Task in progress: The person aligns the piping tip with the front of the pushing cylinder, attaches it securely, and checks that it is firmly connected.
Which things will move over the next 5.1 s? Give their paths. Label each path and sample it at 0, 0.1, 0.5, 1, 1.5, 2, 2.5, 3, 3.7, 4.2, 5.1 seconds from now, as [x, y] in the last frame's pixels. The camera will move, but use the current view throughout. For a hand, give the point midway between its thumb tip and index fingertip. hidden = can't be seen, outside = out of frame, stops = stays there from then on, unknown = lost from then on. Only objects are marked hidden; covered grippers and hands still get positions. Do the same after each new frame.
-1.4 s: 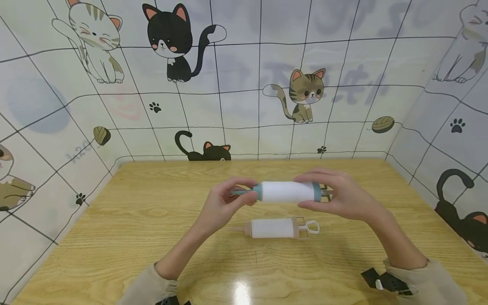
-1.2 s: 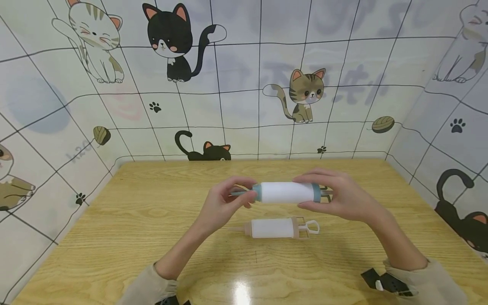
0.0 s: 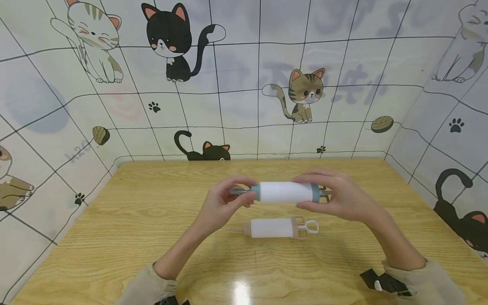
left hand: [257, 191] [257, 191] [258, 193] [259, 195] [257, 190] [258, 193] [259, 193] [260, 198] [261, 203] [261, 203] [255, 197]

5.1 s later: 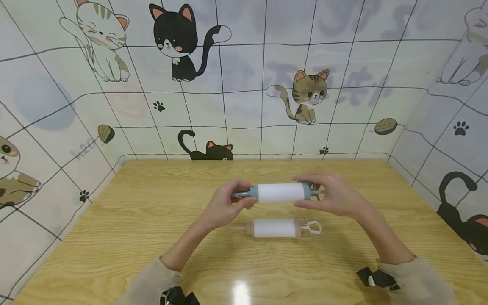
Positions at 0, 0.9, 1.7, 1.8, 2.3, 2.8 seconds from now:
blue and white piping syringe: [281, 192] [277, 187] [275, 183] [275, 183] [272, 185] [270, 193]
blue piping tip: [247, 194] [244, 186] [246, 184] [245, 184] [245, 186] [247, 194]
left hand: [258, 197] [255, 189] [255, 186] [255, 185] [255, 187] [255, 194]
right hand: [298, 193] [303, 188] [296, 183] [295, 183] [290, 187] [288, 194]

